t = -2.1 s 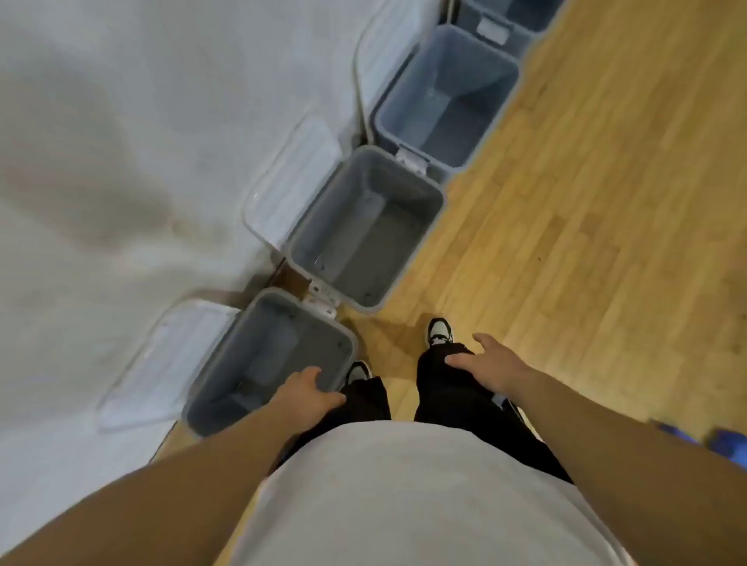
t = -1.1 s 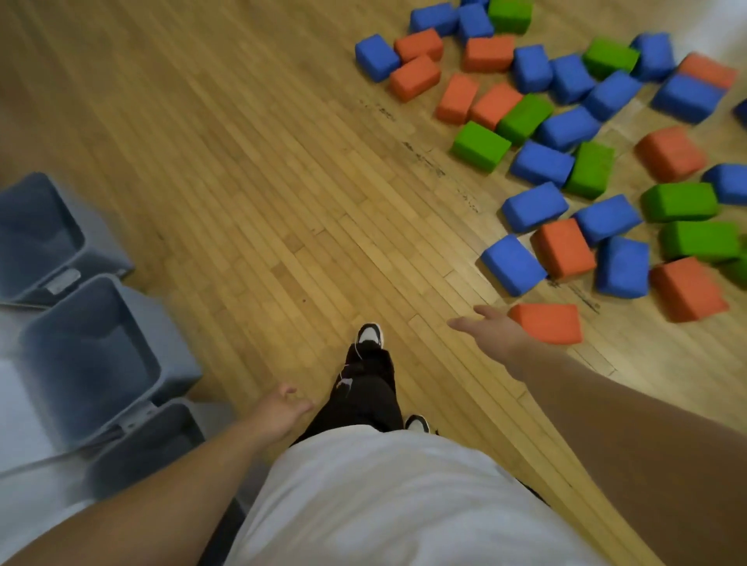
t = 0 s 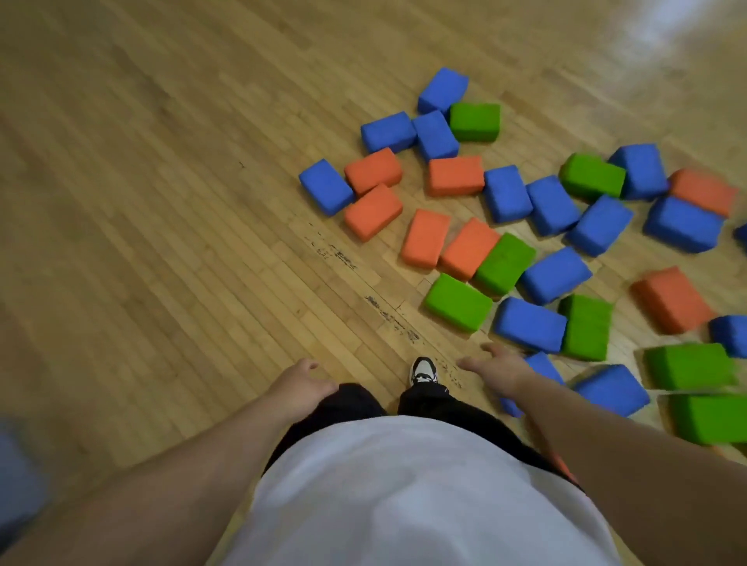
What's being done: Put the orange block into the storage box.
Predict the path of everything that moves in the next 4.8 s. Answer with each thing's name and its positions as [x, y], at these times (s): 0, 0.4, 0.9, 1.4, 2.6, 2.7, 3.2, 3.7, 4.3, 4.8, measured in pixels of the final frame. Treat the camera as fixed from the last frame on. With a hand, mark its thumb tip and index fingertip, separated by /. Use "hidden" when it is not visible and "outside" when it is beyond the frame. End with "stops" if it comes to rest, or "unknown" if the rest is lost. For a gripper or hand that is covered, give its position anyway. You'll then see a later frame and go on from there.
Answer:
orange foam block: [372, 211] [372, 211] [372, 211] [380, 213] [360, 174] [348, 161] [261, 130] [177, 229] [17, 462] outside
orange foam block: [425, 238] [425, 238] [425, 238] [425, 239] [399, 181] [390, 163] [325, 97] [210, 150] outside outside
left hand: [341, 379]/[318, 359] [296, 241]/[277, 236] [349, 162]/[340, 154] [375, 214]/[367, 193] [359, 170]/[350, 149] [347, 155]/[335, 134] [257, 121]/[231, 99] [172, 219]/[123, 238] outside outside
right hand: [456, 358]/[480, 347] [374, 180]/[399, 177] [395, 177]/[419, 182] [413, 229]/[439, 220] [398, 171]/[421, 152] [387, 152]/[411, 129] [315, 92]/[314, 53] [197, 148]/[160, 125] outside outside

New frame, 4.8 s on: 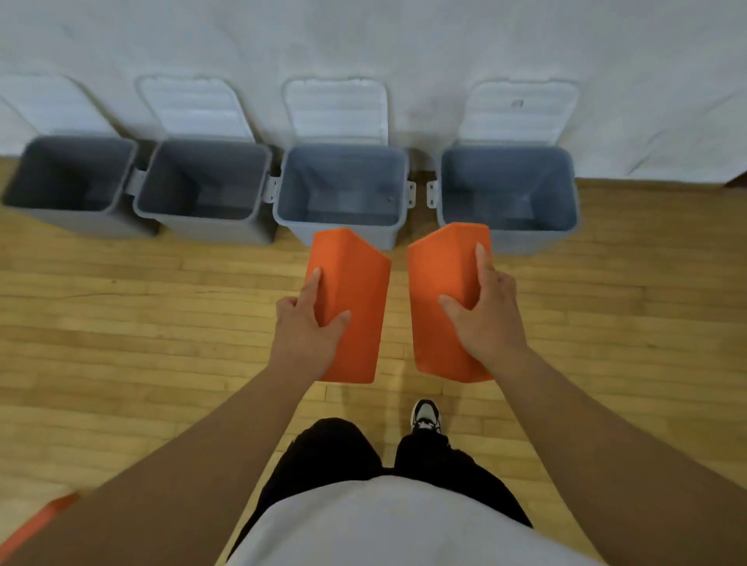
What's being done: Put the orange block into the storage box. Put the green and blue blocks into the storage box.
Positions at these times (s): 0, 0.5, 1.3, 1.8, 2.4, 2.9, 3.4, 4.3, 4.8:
orange foam block: [350, 303] [302, 167] [344, 210] [362, 227] [366, 228] [366, 228] [366, 228] hidden hidden
orange foam block: [449, 301] [377, 160] [373, 196] [384, 209] [389, 205] [389, 205] [389, 205] hidden hidden
left hand: [344, 307]/[310, 264] [297, 160]/[270, 133] [338, 205]/[328, 188] [351, 225]/[342, 206] [340, 208]/[331, 196] [254, 153]/[235, 149] [215, 206]/[201, 229] outside outside
right hand: [443, 294]/[487, 243] [373, 149]/[402, 112] [366, 193]/[377, 174] [376, 208]/[386, 190] [365, 199]/[378, 180] [289, 133]/[308, 118] [276, 152]/[284, 148] outside/[64, 565] outside

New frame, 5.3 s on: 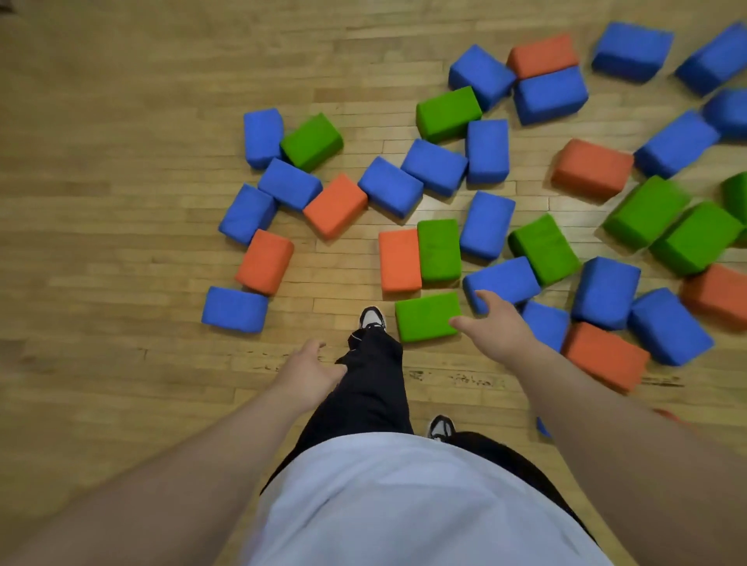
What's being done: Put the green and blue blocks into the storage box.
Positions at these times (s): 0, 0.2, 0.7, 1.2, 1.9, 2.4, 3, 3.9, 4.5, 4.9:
green foam block: [427, 316] [427, 316] [428, 318] [441, 313] [442, 297] [453, 287] [503, 265] outside outside outside
blue foam block: [502, 284] [502, 284] [502, 284] [502, 284] [498, 283] [515, 280] [607, 304] outside outside outside
left hand: [345, 364]/[324, 339] [378, 302]/[359, 283] [419, 303]/[395, 295] [439, 293]/[424, 276] [445, 274]/[435, 253] [468, 267]/[454, 242] [535, 235]/[528, 195] outside outside outside
right hand: [451, 315]/[478, 289] [461, 285]/[486, 269] [444, 299]/[454, 283] [466, 294]/[483, 278] [506, 283]/[539, 262] [518, 284]/[547, 255] [601, 304]/[703, 304] outside outside outside

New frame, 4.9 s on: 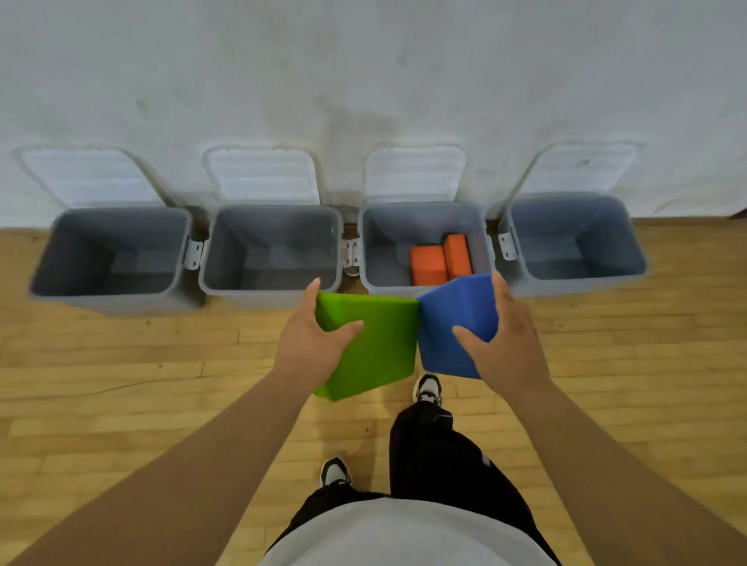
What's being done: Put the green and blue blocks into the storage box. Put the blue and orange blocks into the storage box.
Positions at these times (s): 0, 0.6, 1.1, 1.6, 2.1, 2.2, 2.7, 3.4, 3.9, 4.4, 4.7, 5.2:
green foam block: [366, 343] [394, 237] [395, 246] [391, 288] [385, 275] [385, 275] [385, 275] [385, 275] [385, 275] [385, 275] [385, 275] hidden
blue foam block: [458, 326] [461, 202] [437, 208] [434, 241] [437, 247] [439, 246] [447, 245] [429, 263] [436, 263] [436, 263] [436, 263] hidden
left hand: [360, 318]/[315, 275] [402, 195]/[377, 175] [405, 214]/[396, 198] [406, 252]/[405, 246] [433, 235]/[428, 237] [437, 233]/[431, 236] [438, 231]/[434, 231] [422, 259]/[408, 245] [428, 257]/[416, 245] [417, 235]/[413, 225] [426, 258]/[430, 247] [557, 525]/[582, 511]
right hand: [457, 328]/[501, 272] [466, 204]/[482, 167] [443, 207]/[452, 185] [436, 232]/[437, 215] [442, 230]/[442, 219] [446, 228]/[447, 216] [455, 239]/[472, 223] [440, 265]/[442, 254] [448, 262]/[460, 257] [472, 268]/[491, 284] [494, 321]/[517, 353] outside

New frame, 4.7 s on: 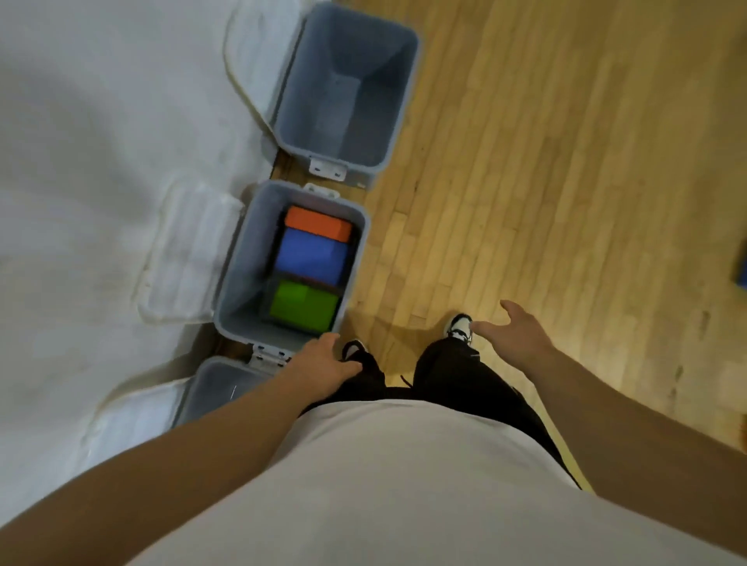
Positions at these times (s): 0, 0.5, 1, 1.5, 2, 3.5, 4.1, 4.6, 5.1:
left hand: [363, 362]/[337, 332] [686, 374]/[664, 324] outside outside outside outside outside outside outside
right hand: [471, 321]/[501, 299] [685, 477]/[684, 485] outside outside outside outside outside outside outside

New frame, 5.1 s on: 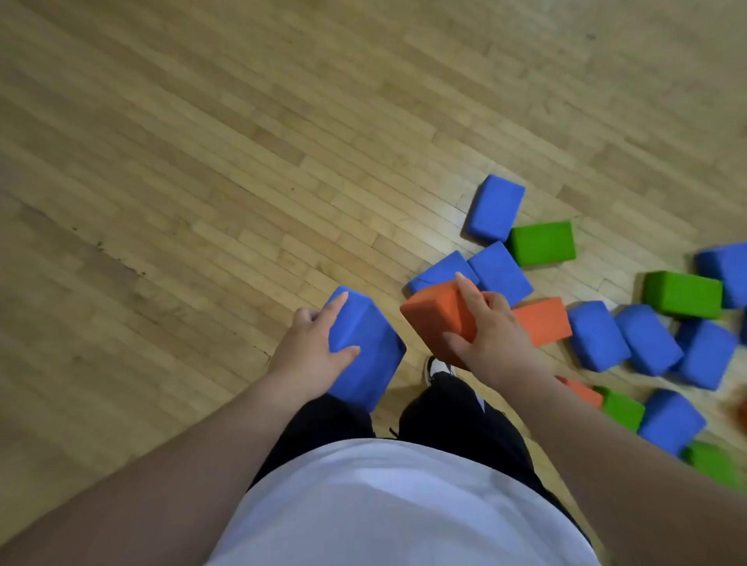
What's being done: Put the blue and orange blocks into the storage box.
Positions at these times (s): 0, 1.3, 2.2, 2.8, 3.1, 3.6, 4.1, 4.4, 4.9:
blue foam block: [363, 348] outside outside outside outside outside outside outside outside
orange foam block: [444, 320] outside outside outside outside outside outside outside outside
left hand: [355, 345]/[337, 290] outside outside outside outside outside outside outside outside
right hand: [447, 334]/[463, 272] outside outside outside outside outside outside outside outside

